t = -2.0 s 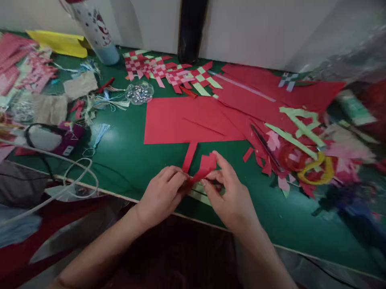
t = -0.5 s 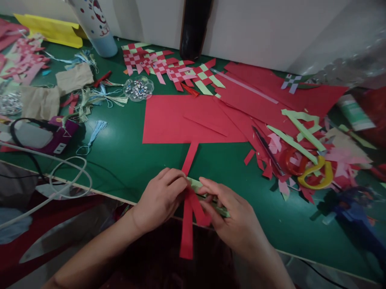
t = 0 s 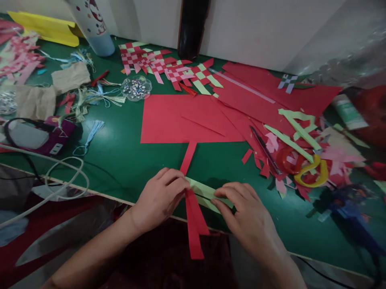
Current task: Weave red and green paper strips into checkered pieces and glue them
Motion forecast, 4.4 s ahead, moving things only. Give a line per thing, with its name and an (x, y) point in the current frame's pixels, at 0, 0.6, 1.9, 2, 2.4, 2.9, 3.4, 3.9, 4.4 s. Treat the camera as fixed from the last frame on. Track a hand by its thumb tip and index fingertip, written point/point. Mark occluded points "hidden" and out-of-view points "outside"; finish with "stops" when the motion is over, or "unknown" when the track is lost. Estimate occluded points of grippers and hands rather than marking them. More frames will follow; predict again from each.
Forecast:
right hand: (214, 196)/(215, 198) (220, 185)/(216, 179) (200, 181)/(196, 176) (208, 178)/(199, 170) (199, 164)/(198, 149) (214, 197)/(214, 192) (214, 193)/(215, 199) (214, 177)/(212, 179) (208, 192)/(208, 195)

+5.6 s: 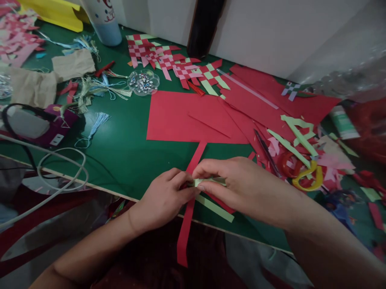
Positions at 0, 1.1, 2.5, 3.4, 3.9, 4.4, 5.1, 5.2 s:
left hand: (191, 191)/(198, 189) (189, 190)/(202, 185) (191, 188)/(203, 170) (189, 194)/(201, 181) (190, 199)/(199, 192) (185, 200)/(196, 193) (186, 193)/(192, 179) (186, 195)/(192, 179)
right hand: (203, 180)/(196, 185) (209, 182)/(217, 157) (246, 192)/(240, 179) (203, 205)/(200, 195) (203, 206)/(200, 194) (203, 207)/(200, 195) (198, 203)/(196, 188) (200, 204)/(199, 188)

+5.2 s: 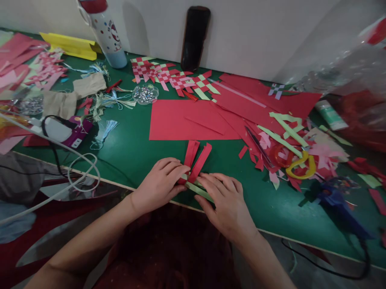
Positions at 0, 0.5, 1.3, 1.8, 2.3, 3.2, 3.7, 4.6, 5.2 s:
red and green woven paper strips: (191, 178) (191, 180) (189, 194) (196, 194) (205, 179) (208, 173) (207, 172) (185, 186) (187, 187)
left hand: (186, 186)/(190, 170) (184, 188)/(188, 180) (181, 204)/(188, 192) (191, 198)/(192, 200) (201, 196)/(209, 175) (201, 180)/(200, 178) (198, 176)/(198, 171) (176, 200)/(181, 193) (181, 199)/(182, 193)
right hand: (198, 193)/(196, 179) (190, 203)/(192, 184) (196, 208)/(192, 200) (212, 202)/(201, 198) (213, 187)/(211, 190) (211, 185)/(206, 172) (210, 179)/(207, 177) (200, 190)/(191, 186) (209, 198)/(209, 187)

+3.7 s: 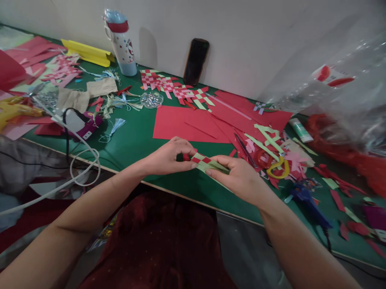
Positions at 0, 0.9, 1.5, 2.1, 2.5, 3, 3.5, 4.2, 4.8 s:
red and green woven paper strips: (203, 163) (184, 178) (185, 179) (184, 174) (185, 177) (188, 178) stops
left hand: (196, 165)/(197, 163) (176, 189)/(181, 182) (180, 188)/(180, 184) (183, 182)/(181, 181) (181, 179)/(180, 182) (182, 179)/(188, 172) (180, 178)/(188, 178) (181, 176)/(193, 176) (183, 180)/(191, 179)
right hand: (206, 168)/(203, 168) (197, 181)/(188, 178) (204, 188)/(204, 179) (184, 167)/(189, 164) (193, 178)/(192, 178) (202, 191)/(189, 188) (210, 176)/(205, 174) (206, 177)/(203, 183) (202, 171)/(199, 169)

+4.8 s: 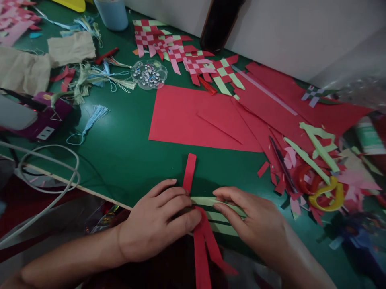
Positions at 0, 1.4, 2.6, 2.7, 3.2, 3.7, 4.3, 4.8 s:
right hand: (218, 200)/(214, 196) (212, 203)/(201, 201) (217, 192)/(217, 196) (215, 186)/(214, 186) (205, 163)/(200, 149) (221, 174)/(216, 172) (218, 170)/(211, 168) (220, 171)/(217, 175)

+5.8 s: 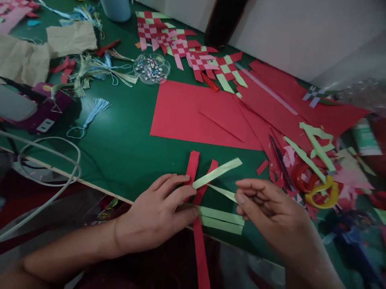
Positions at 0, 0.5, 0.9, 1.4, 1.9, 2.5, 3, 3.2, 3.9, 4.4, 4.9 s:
red and green woven paper strips: (200, 204) (200, 205) (200, 205) (199, 205) (199, 205) (200, 206) (198, 208) (197, 208) (189, 215) (192, 200) (192, 199)
left hand: (189, 210)/(198, 208) (189, 209)/(198, 209) (189, 210)/(198, 209) (189, 211)/(194, 211) (188, 211)/(194, 211) (189, 210)/(196, 210) (186, 206)/(190, 206) (186, 206)/(190, 203) (177, 222)/(185, 220) (184, 203)/(190, 204) (174, 208)/(191, 205)
right hand: (235, 192)/(234, 185) (236, 192)/(235, 182) (239, 194)/(236, 190) (219, 197)/(213, 186) (209, 204)/(203, 200) (219, 192)/(217, 183) (250, 232)/(248, 234) (204, 261)/(191, 256) (202, 230)/(191, 219) (205, 213)/(196, 203) (206, 209)/(196, 199)

